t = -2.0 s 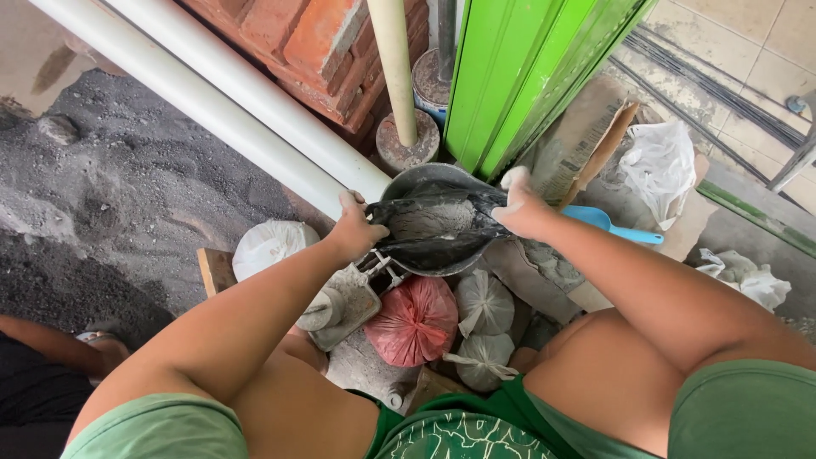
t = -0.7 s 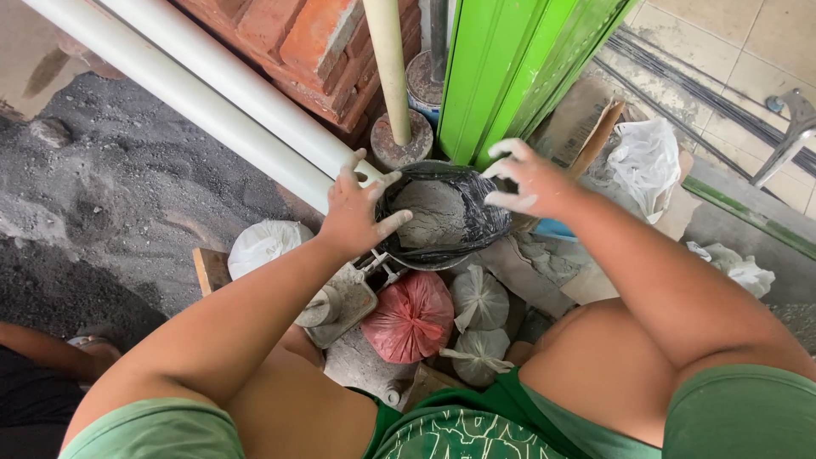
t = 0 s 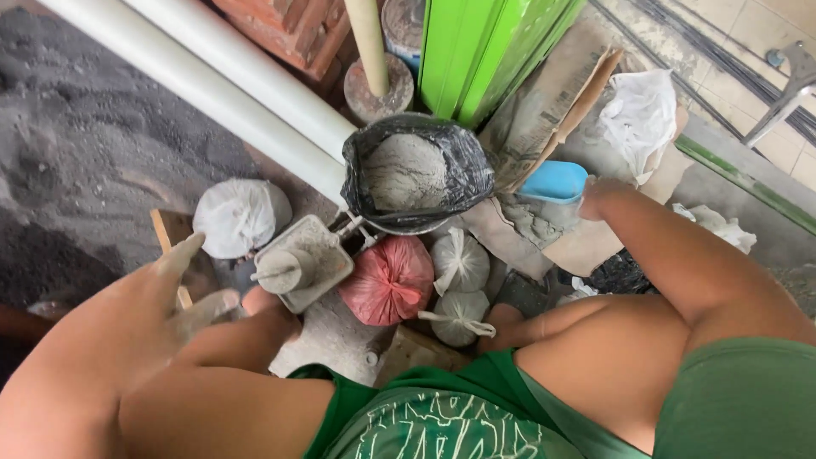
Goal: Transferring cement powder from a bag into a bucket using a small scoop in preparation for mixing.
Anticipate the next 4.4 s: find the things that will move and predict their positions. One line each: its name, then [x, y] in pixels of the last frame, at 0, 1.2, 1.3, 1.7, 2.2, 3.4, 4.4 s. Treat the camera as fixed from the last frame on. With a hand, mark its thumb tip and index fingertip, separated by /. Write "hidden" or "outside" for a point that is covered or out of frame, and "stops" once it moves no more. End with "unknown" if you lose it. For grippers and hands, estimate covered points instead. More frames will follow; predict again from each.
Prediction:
blue plastic scoop: [558, 182] [595, 112] [594, 109] [584, 105] [584, 140] [582, 159] [553, 180]
left hand: [230, 303]/[204, 232] [240, 310]/[220, 281] [238, 310]/[222, 282] [255, 289]/[235, 265] [252, 306]/[236, 274] [254, 297]/[238, 269] [269, 291]/[250, 264]
right hand: [567, 210]/[590, 172] [627, 153]/[637, 102] [624, 158]/[629, 103] [602, 138]/[611, 118] [595, 155]/[609, 143] [597, 157]/[604, 145] [565, 177]/[575, 187]

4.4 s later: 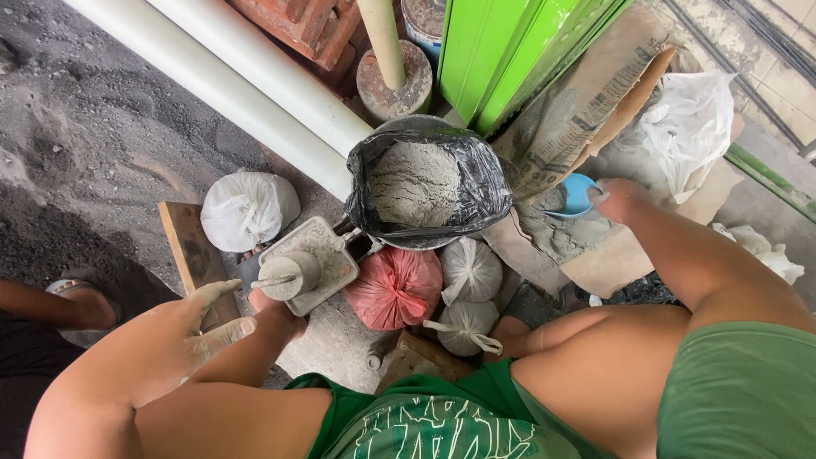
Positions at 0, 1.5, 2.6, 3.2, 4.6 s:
blue plastic scoop: [576, 195] [624, 200] [495, 162] [474, 167] [470, 178]
black plastic bag of cement powder: [426, 182] [426, 182] [426, 182] [426, 182] [409, 186]
left hand: [255, 322]/[241, 284] [264, 346]/[252, 304] [311, 230]/[305, 210] [303, 218]/[296, 201] [347, 172]/[345, 174]
right hand: [591, 185]/[601, 195] [661, 200]/[676, 188] [536, 160]/[554, 151] [512, 146]/[528, 148] [511, 159]/[530, 165]

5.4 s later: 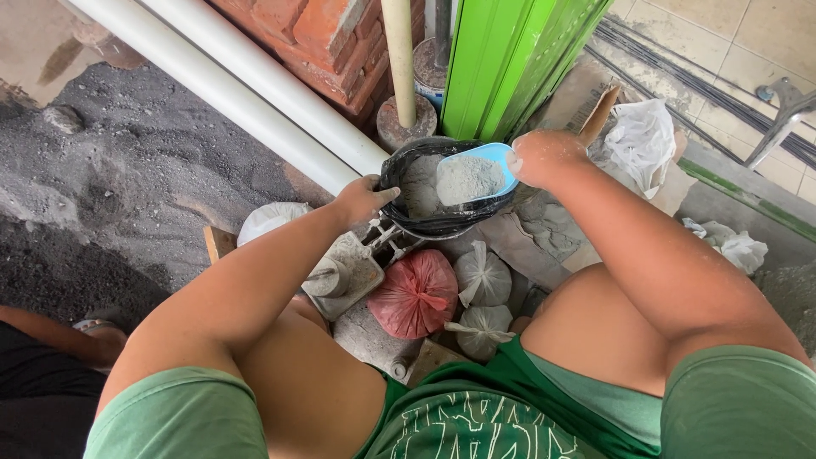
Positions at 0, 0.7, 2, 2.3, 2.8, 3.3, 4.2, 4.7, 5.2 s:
left hand: [395, 189]/[386, 192] [404, 223]/[387, 189] [405, 205]/[391, 197] [402, 194]/[392, 190] [404, 194]/[396, 190] [402, 192]/[393, 189] [400, 198]/[392, 195] stops
right hand: [513, 150]/[528, 165] [513, 150]/[531, 171] [517, 153]/[532, 170] [502, 170]/[521, 178] [495, 149]/[514, 169] [515, 150]/[533, 162] [524, 163]/[537, 184] [516, 154]/[534, 164] [514, 157]/[530, 171]

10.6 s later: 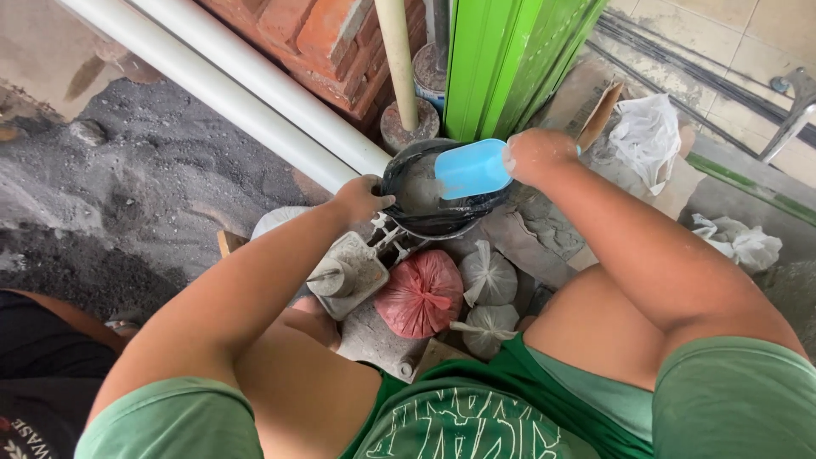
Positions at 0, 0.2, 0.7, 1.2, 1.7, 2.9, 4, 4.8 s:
blue plastic scoop: [474, 168] [474, 173] [439, 185] [461, 172] [464, 166] [471, 178] [463, 176] [479, 150]
left hand: [393, 197]/[387, 191] [405, 180]/[397, 181] [379, 193]/[389, 192] [388, 188]/[396, 192] [389, 193]/[399, 194] [387, 194]/[388, 203] [383, 195]/[376, 198] [397, 176]/[378, 176]
right hand: [512, 149]/[527, 168] [509, 157]/[527, 172] [470, 175]/[474, 168] [489, 159]/[494, 154] [509, 158]/[502, 150] [498, 188]/[505, 173] [502, 176]/[502, 180] [499, 189]/[537, 172]

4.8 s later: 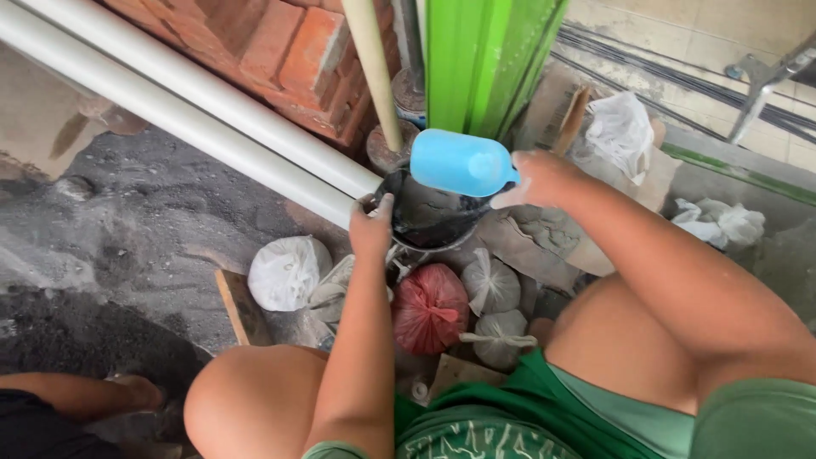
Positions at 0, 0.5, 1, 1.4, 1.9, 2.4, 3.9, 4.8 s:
blue plastic scoop: [463, 163] [458, 141] [465, 123] [446, 159] [494, 141] [553, 128] [523, 157] [395, 151]
left hand: [388, 196]/[369, 198] [389, 199]/[387, 202] [372, 215]/[380, 210] [380, 197]/[389, 197] [368, 196]/[366, 206] [373, 173]/[378, 175] [366, 205]/[373, 201] [441, 247]/[428, 244]
right hand: [487, 198]/[520, 177] [483, 180]/[503, 184] [475, 174]/[479, 165] [481, 182]/[497, 167] [475, 184]/[484, 198] [504, 166]/[504, 163] [496, 183]/[490, 183] [423, 177]/[428, 176]

